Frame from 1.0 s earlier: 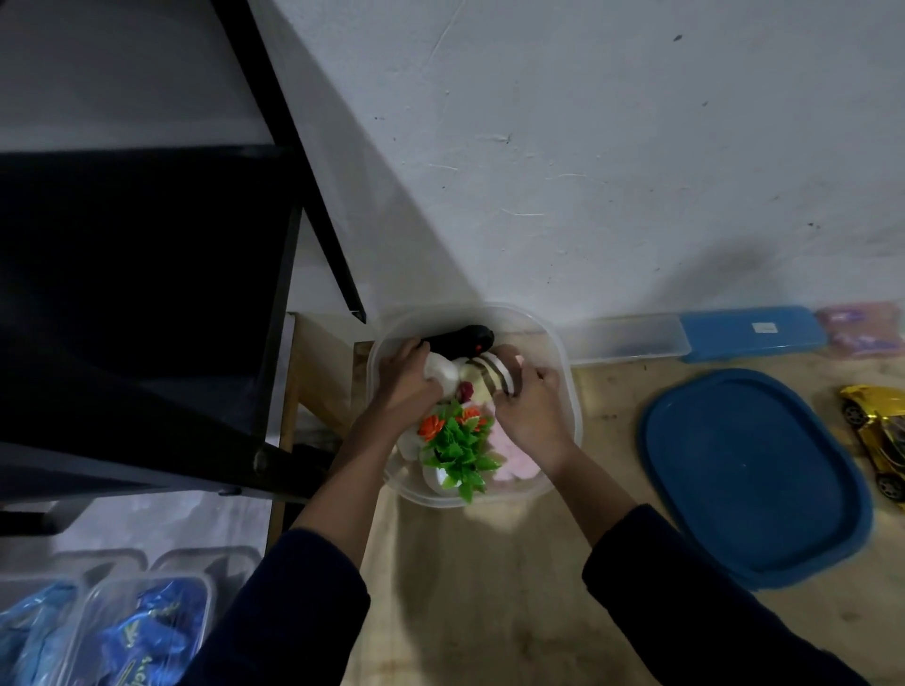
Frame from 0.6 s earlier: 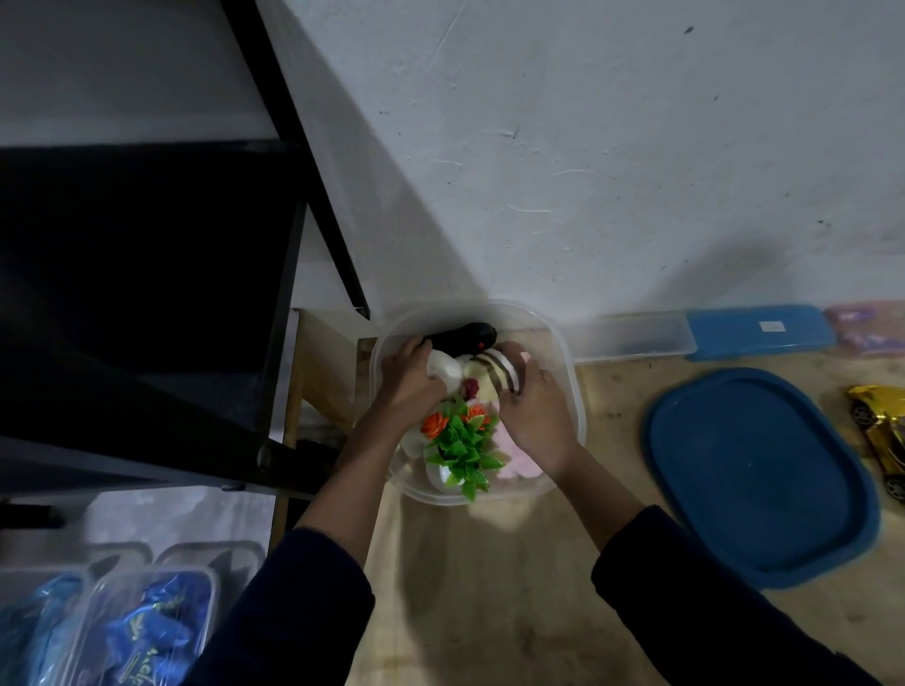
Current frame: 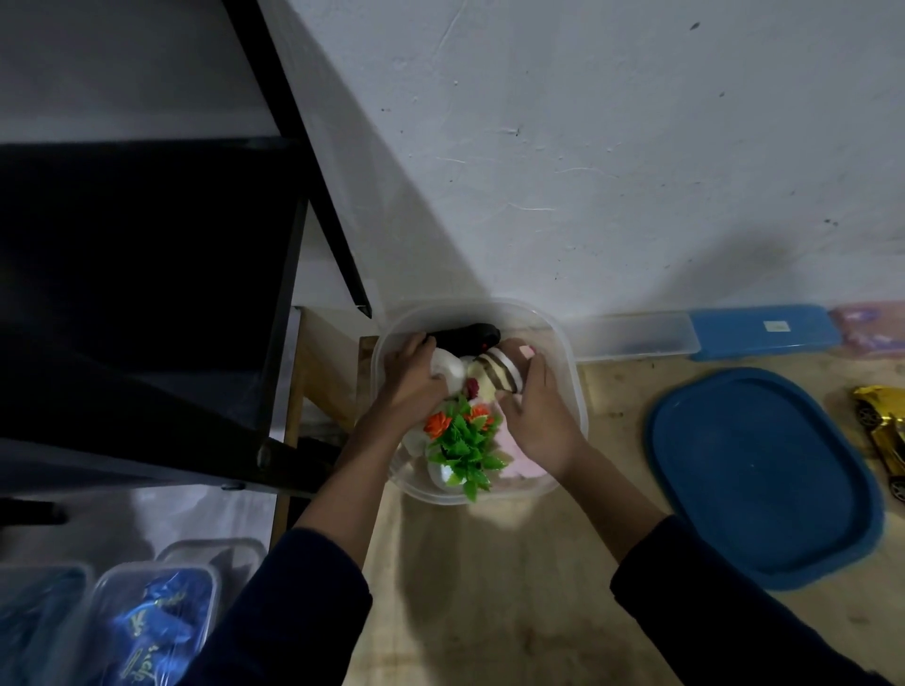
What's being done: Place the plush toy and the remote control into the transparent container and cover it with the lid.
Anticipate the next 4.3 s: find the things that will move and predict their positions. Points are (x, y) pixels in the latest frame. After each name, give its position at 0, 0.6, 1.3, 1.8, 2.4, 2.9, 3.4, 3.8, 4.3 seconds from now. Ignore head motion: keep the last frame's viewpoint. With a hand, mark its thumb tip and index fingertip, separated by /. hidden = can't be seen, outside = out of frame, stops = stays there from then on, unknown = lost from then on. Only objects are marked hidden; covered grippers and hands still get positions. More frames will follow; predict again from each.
blue plastic lid: (764, 477) (764, 477) (764, 477) (766, 479) (731, 470) (495, 451) (480, 400) (481, 398) (486, 411)
left hand: (438, 375)/(429, 337) (441, 373)/(437, 335) (602, 359)/(602, 329) (701, 475)/(658, 436) (631, 457)/(617, 402) (396, 452)/(379, 402) (385, 377)/(384, 335) (382, 372)/(382, 335) (388, 389)/(386, 344)
right hand: (500, 393)/(530, 348) (499, 402)/(517, 345) (719, 378)/(716, 339) (819, 444)/(816, 396) (805, 431)/(800, 384) (581, 405)/(577, 359) (563, 368)/(565, 335) (563, 361)/(556, 341) (567, 368)/(563, 357)

